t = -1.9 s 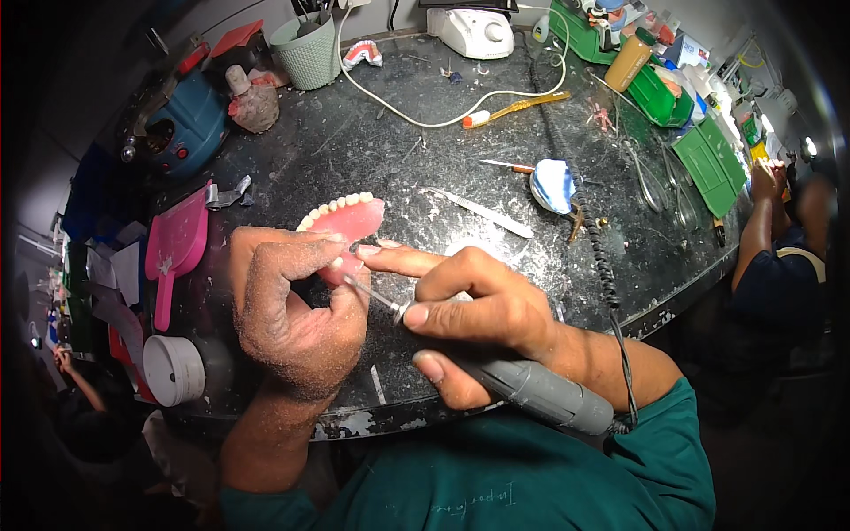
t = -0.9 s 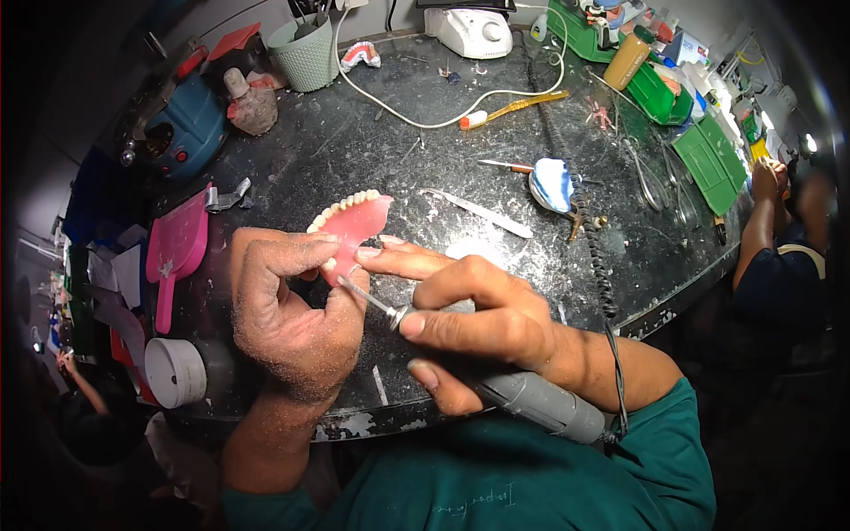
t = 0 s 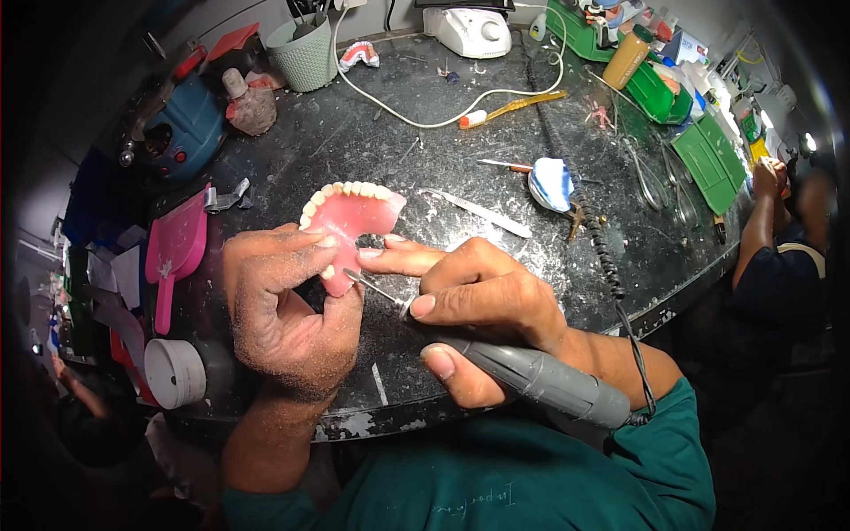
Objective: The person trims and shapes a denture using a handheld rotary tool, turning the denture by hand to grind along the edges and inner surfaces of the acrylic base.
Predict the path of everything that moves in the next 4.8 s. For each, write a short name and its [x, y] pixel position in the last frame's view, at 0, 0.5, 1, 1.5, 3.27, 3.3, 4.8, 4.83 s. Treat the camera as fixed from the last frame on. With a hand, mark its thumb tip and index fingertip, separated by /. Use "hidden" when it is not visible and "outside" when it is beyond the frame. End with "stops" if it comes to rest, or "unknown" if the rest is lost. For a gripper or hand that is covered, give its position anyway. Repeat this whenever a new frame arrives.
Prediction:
pink acrylic denture: [348, 223] [348, 222] [349, 222] [371, 211] stops
left hand: [341, 259]/[329, 247] [344, 253]/[330, 246] [334, 257]/[331, 244] [348, 253]/[329, 213] [343, 253]/[335, 223] stops
right hand: [424, 352]/[419, 304] [425, 364]/[411, 323] [414, 358]/[412, 317] [428, 341]/[440, 287] [416, 355]/[415, 313] [415, 357]/[414, 316] [411, 348]/[411, 303] [411, 346]/[413, 298]

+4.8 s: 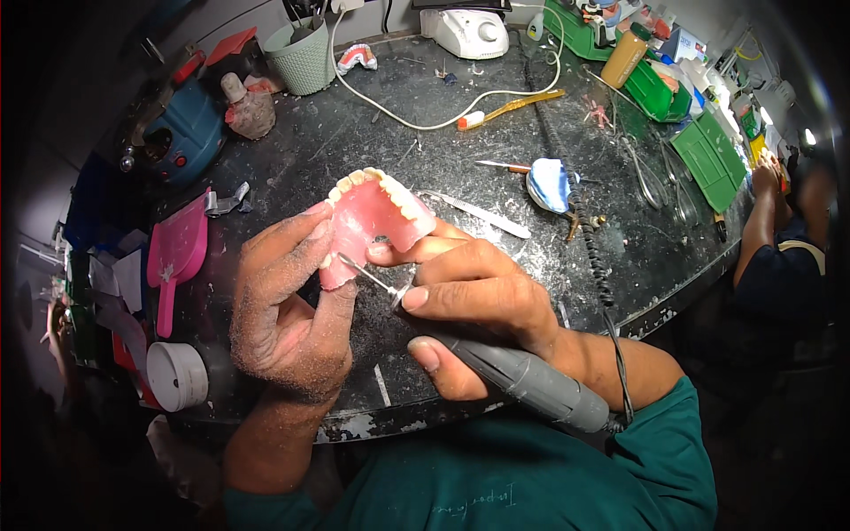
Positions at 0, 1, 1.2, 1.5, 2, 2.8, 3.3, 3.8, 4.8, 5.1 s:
pink acrylic denture: [369, 215] [366, 219] [366, 217] [367, 218] [360, 219] [362, 218] [343, 222] [359, 226] [349, 239] [352, 241]
gray handheld rotary tool: [507, 365] [505, 379] [507, 374] [507, 377] [508, 383] [513, 342] [531, 342] [531, 341] [521, 363] [519, 361]
left hand: [339, 256]/[326, 229] [336, 267]/[327, 236] [337, 266]/[328, 237] [335, 263]/[329, 238] [338, 263]/[321, 240] [348, 261]/[349, 224] [351, 259]/[356, 214] [360, 256]/[321, 205] [346, 258]/[331, 208] [352, 262]/[331, 211]
right hand: [407, 350]/[407, 303] [408, 359]/[400, 323] [407, 355]/[402, 318] [408, 359]/[400, 318] [408, 366]/[403, 328] [407, 360]/[407, 274] [434, 326]/[446, 259] [434, 318]/[441, 258] [433, 349]/[421, 298] [431, 349]/[418, 297]

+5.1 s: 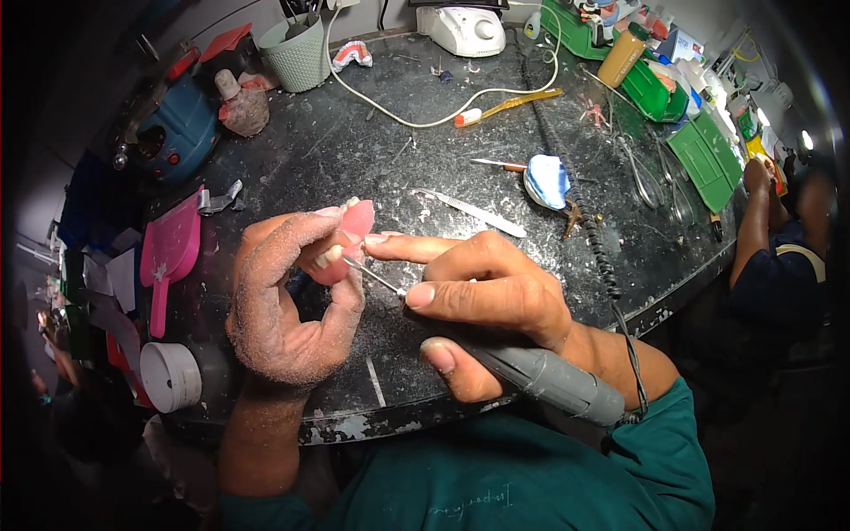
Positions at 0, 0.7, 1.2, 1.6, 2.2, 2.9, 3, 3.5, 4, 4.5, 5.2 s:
pink acrylic denture: [345, 239] [346, 225] [375, 234] [356, 270] [315, 259] [313, 257] [311, 258] [360, 256] [374, 198] [351, 181] [366, 192]
gray handheld rotary tool: [515, 361] [519, 363] [538, 277] [503, 319] [516, 364] [504, 370] [502, 371] [521, 255] [523, 241] [498, 322] [492, 303]
left hand: [346, 260]/[324, 209] [345, 262]/[313, 217] [345, 278]/[321, 259] [372, 271]/[372, 195] [360, 254]/[329, 199] [327, 253]/[322, 200] [323, 255]/[319, 200] [363, 247]/[325, 156] [337, 211]/[345, 184] [297, 196]/[330, 201] [307, 202]/[340, 212]
right hand: [426, 349]/[412, 296] [427, 354]/[415, 302] [414, 248]/[441, 174] [418, 259]/[425, 232] [424, 340]/[430, 288] [406, 345]/[398, 316] [409, 342]/[407, 307] [400, 255]/[401, 192] [415, 212]/[428, 162] [421, 297]/[403, 256] [407, 274]/[410, 247]

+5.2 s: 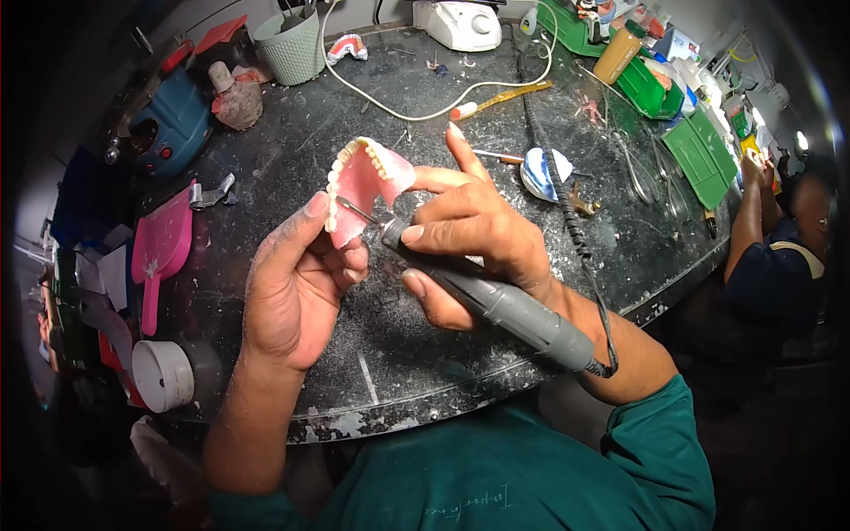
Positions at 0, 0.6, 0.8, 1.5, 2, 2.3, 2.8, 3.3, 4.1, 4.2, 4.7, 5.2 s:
pink acrylic denture: [363, 183] [356, 185] [355, 186] [358, 185] [359, 182] [358, 181] [361, 184] [309, 161] [365, 187] [365, 187] [358, 183] [370, 179]
gray handheld rotary tool: [491, 296] [496, 295] [500, 298] [502, 291] [501, 285] [504, 284] [502, 292] [539, 261] [520, 273] [520, 273] [520, 271] [527, 242]
left hand: [302, 193]/[336, 203] [300, 194]/[333, 205] [297, 194]/[330, 206] [299, 193]/[333, 202] [300, 195]/[336, 202] [300, 195]/[337, 196] [301, 198]/[337, 202] [257, 187]/[282, 161] [321, 223]/[340, 186] [319, 226]/[333, 181] [316, 232]/[318, 163] [368, 261]/[325, 163]
right hand: [404, 267]/[409, 238] [408, 288]/[410, 252] [411, 289]/[412, 253] [414, 277]/[423, 237] [416, 275]/[425, 230] [416, 275]/[425, 234] [411, 283]/[419, 245] [442, 272]/[466, 210] [406, 244]/[436, 205] [408, 243]/[439, 208] [413, 244]/[441, 208] [434, 200]/[449, 152]

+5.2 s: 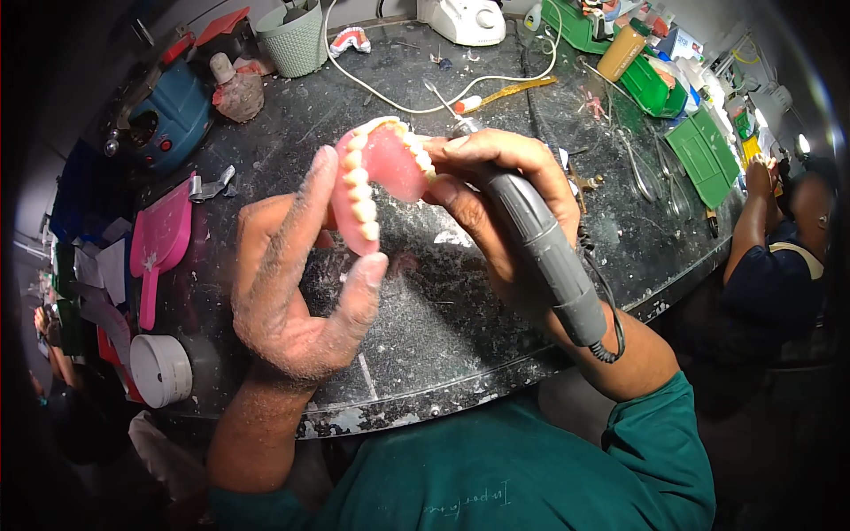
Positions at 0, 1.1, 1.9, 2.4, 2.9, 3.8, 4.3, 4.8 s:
pink acrylic denture: [375, 170] [377, 219] [339, 193] [337, 196] [341, 197] [338, 199] [335, 197] [340, 203]
gray handheld rotary tool: [533, 236] [530, 253] [497, 314] [498, 318] [503, 319] [495, 323] [492, 331] [488, 326]
left hand: [371, 253]/[329, 153] [419, 301]/[327, 147] [387, 257]/[332, 146] [387, 259]/[330, 149] [380, 258]/[337, 152] [380, 263]/[336, 150] [372, 263]/[335, 149] [383, 270]/[337, 152]
right hand: [439, 193]/[456, 144] [426, 227]/[449, 154] [411, 281]/[397, 238] [420, 283]/[401, 239] [417, 289]/[402, 242] [414, 284]/[393, 249] [424, 281]/[395, 255] [413, 285]/[394, 246]

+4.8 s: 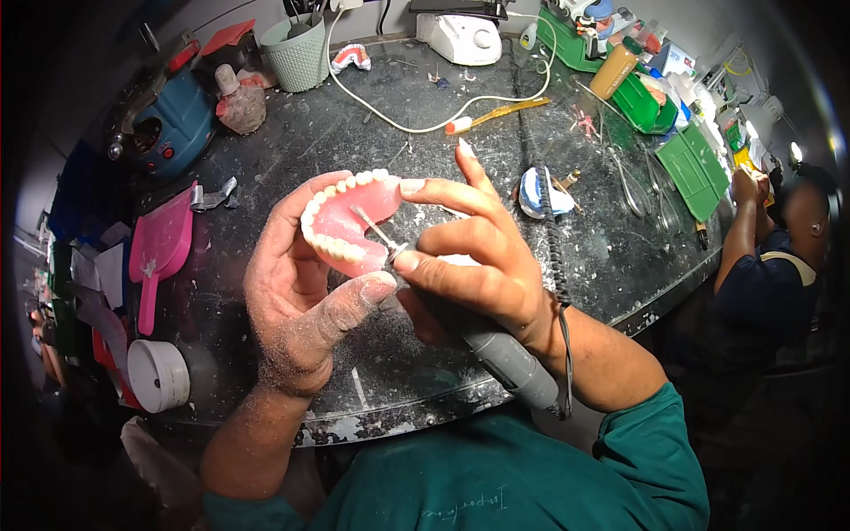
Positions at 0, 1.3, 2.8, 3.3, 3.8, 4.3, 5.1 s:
left hand: [387, 283]/[342, 169] [390, 287]/[340, 167] [400, 301]/[341, 164] [389, 294]/[340, 166] [371, 290]/[337, 165] [383, 294]/[338, 164] [400, 309]/[348, 168]
right hand: [412, 298]/[397, 261] [423, 302]/[409, 262] [406, 305]/[403, 264] [415, 308]/[405, 272] [425, 292]/[405, 280] [426, 297]/[408, 278] [407, 316]/[406, 263]

